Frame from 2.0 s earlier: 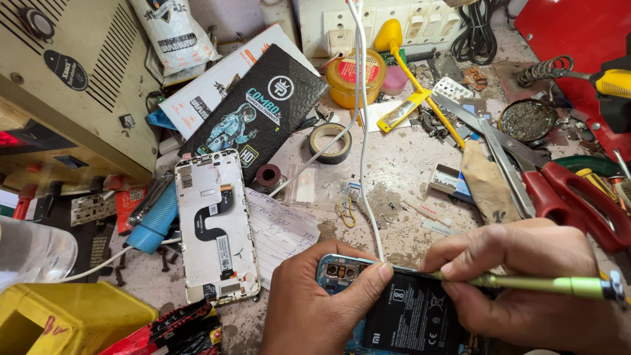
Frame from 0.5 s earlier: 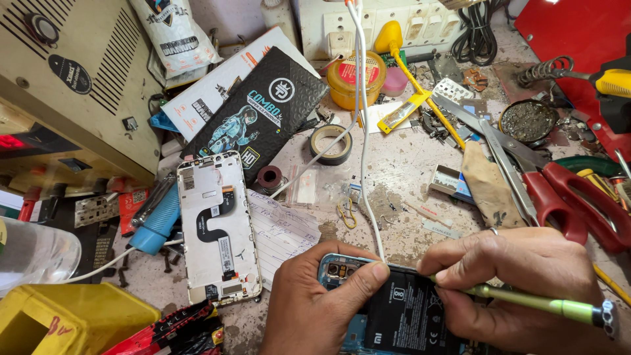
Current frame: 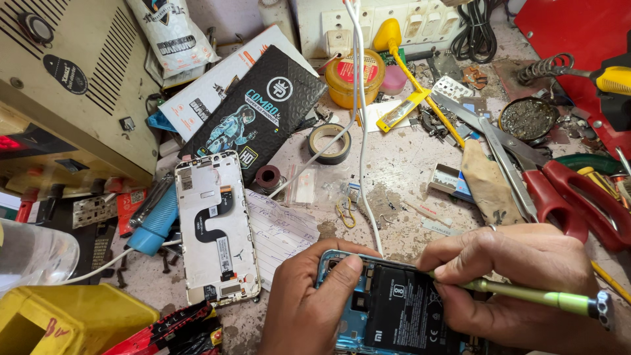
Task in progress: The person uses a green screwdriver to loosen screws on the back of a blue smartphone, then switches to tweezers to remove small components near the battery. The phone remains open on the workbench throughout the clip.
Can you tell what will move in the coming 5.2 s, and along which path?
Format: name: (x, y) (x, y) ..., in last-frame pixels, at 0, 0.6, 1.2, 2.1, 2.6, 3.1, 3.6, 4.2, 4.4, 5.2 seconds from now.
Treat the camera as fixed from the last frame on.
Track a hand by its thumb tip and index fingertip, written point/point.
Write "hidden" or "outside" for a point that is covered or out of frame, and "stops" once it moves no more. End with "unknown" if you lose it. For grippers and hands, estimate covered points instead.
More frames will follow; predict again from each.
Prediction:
green screwdriver: (515, 292) (516, 289) (517, 288) (514, 276) (499, 289) (493, 292) (499, 289) (501, 296) stops
left hand: (357, 259)/(370, 265) (361, 260)/(370, 258) (371, 264)/(376, 260) (371, 269)/(374, 262) (371, 270)/(372, 263) (367, 266)/(372, 260) (375, 275)/(376, 261) (374, 277)/(377, 264) stops
right hand: (440, 287)/(457, 270) (441, 285)/(458, 268) (440, 281)/(463, 270) (442, 286)/(451, 268) (424, 290)/(434, 271) (427, 292)/(436, 270) (431, 291)/(440, 272) (425, 294)/(440, 277) stops

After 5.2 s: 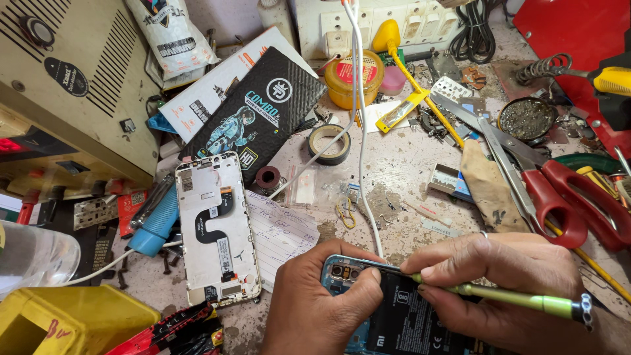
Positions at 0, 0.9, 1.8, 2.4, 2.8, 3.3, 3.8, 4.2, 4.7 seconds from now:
blue smartphone with exposed battery: (406, 315) (410, 314) (413, 312) (412, 311) (412, 312) (413, 311) (412, 309) (413, 306) (414, 295)
green screwdriver: (500, 295) (503, 300) (509, 298) (507, 297) (508, 296) (518, 262) (527, 258) (543, 209) (515, 201)
left hand: (374, 279)/(377, 264) (376, 275)/(377, 263) (377, 275)/(380, 261) (376, 274)/(379, 257) (378, 271)/(379, 258) (378, 271)/(381, 258) (378, 270)/(381, 259) (377, 264)/(381, 254) (376, 262)/(380, 242)
right hand: (425, 291)/(441, 275) (428, 295)/(442, 278) (434, 296)/(445, 276) (434, 298)/(445, 275) (433, 296)/(447, 273) (452, 272)/(460, 257) (462, 266)/(465, 254) (512, 217)/(496, 252) (520, 198)/(490, 224)

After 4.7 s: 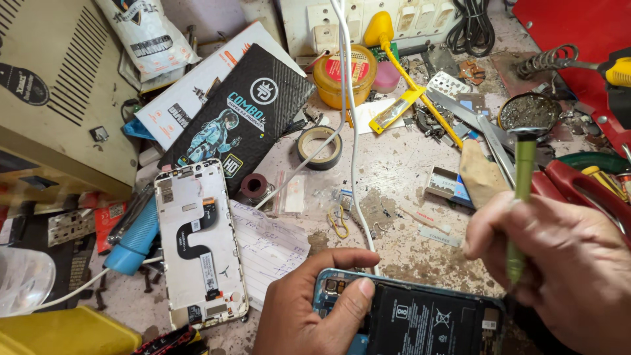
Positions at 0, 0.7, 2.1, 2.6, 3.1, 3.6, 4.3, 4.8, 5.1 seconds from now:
blue smartphone with exposed battery: (408, 324) (399, 304) (398, 312) stops
green screwdriver: (520, 217) (512, 259) (513, 274) (511, 273) (513, 274) (518, 277) (512, 295) (511, 297) (510, 288)
left hand: (366, 287)/(371, 262) (363, 283)/(366, 271) (363, 291)/(362, 282) stops
right hand: (525, 214)/(492, 241) (449, 287)/(454, 266) (446, 298)/(447, 280) (445, 298)/(446, 280) (441, 299)/(446, 280) (446, 297)/(452, 281) (436, 303)/(441, 286) (429, 303)/(439, 286) (427, 297)/(440, 281)

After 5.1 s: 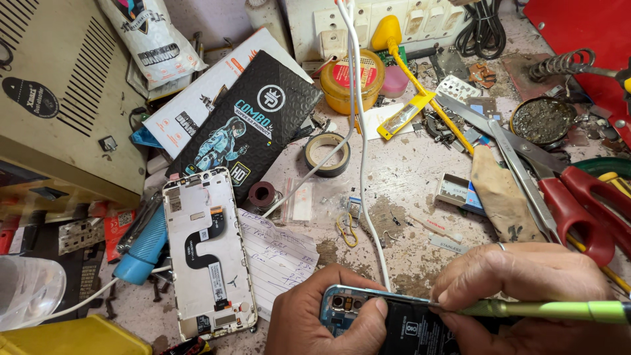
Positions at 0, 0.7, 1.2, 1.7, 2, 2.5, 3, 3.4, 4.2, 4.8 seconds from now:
blue smartphone with exposed battery: (412, 331) (412, 332) (413, 332) (413, 331) (413, 330) (414, 329) (414, 329) (412, 328) (393, 353) outside
green screwdriver: (530, 310) (529, 312) (529, 309) (529, 309) (529, 309) (528, 307) (528, 305) (522, 301) (473, 277) (474, 284)
left hand: (376, 308)/(374, 293) (376, 307)/(372, 295) (377, 305)/(375, 293) (367, 302)/(375, 299) (369, 298)/(376, 293) (372, 300)/(377, 293) (375, 298)/(378, 287) (367, 300)/(377, 288) (326, 313)/(352, 284) (337, 310)/(353, 306)
right hand: (442, 317)/(456, 300) (438, 317)/(454, 301) (440, 318)/(454, 300) (439, 318)/(454, 300) (441, 317)/(454, 299) (440, 317)/(455, 299) (436, 316)/(454, 296) (439, 311)/(454, 292) (428, 304)/(425, 287) (428, 308)/(428, 291)

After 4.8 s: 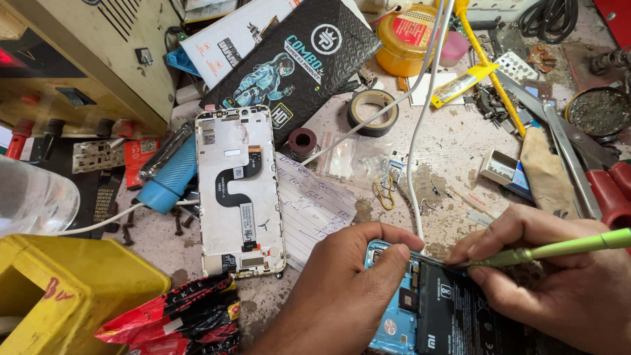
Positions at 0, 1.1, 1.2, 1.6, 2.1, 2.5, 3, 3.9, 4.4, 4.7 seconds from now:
blue smartphone with exposed battery: (450, 312) (471, 295) (473, 293) (475, 290) (485, 289) (478, 293) (483, 297) (477, 301) stops
green screwdriver: (540, 252) (571, 239) (579, 239) (559, 262) (552, 260) (550, 258) (516, 263) (507, 263) (525, 261) (520, 258)
left hand: (401, 257)/(411, 258) (416, 249)/(427, 235) (420, 250)/(430, 230) (422, 251)/(433, 227) (440, 252)/(447, 222) (429, 253)/(434, 223) (436, 243)/(439, 223) (434, 240)/(431, 251) (428, 236)/(429, 249) (427, 236)/(428, 247)
right hand: (480, 272)/(485, 255) (502, 259)/(492, 242) (505, 256)/(490, 237) (495, 258)/(488, 239) (503, 273)/(505, 245) (500, 267)/(504, 242) (485, 271)/(487, 244) (478, 262)/(481, 229) (492, 260)/(495, 228) (495, 266)/(505, 231)

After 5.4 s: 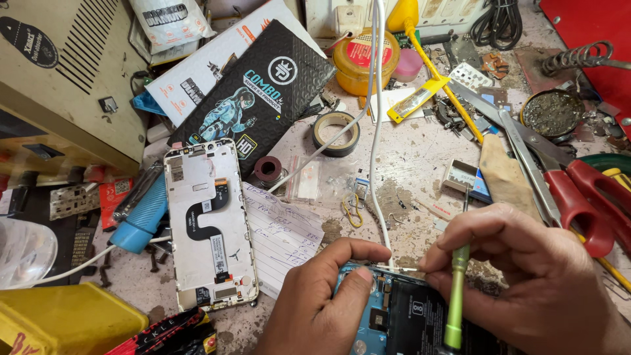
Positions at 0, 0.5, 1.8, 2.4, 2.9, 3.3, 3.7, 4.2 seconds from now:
green screwdriver: (459, 270) (452, 280) (442, 293) (444, 297) (468, 270) (525, 244) stops
left hand: (365, 268)/(385, 259) (365, 266)/(382, 262) (369, 273)/(384, 250) (388, 276)/(390, 246) (384, 282)/(391, 251) stops
right hand: (439, 284)/(445, 247) (433, 285)/(443, 256) (442, 299)/(432, 275) (453, 300)/(430, 275) (454, 278)/(452, 254) (478, 247)/(456, 228) (482, 247)/(456, 220) (477, 256)/(455, 239)

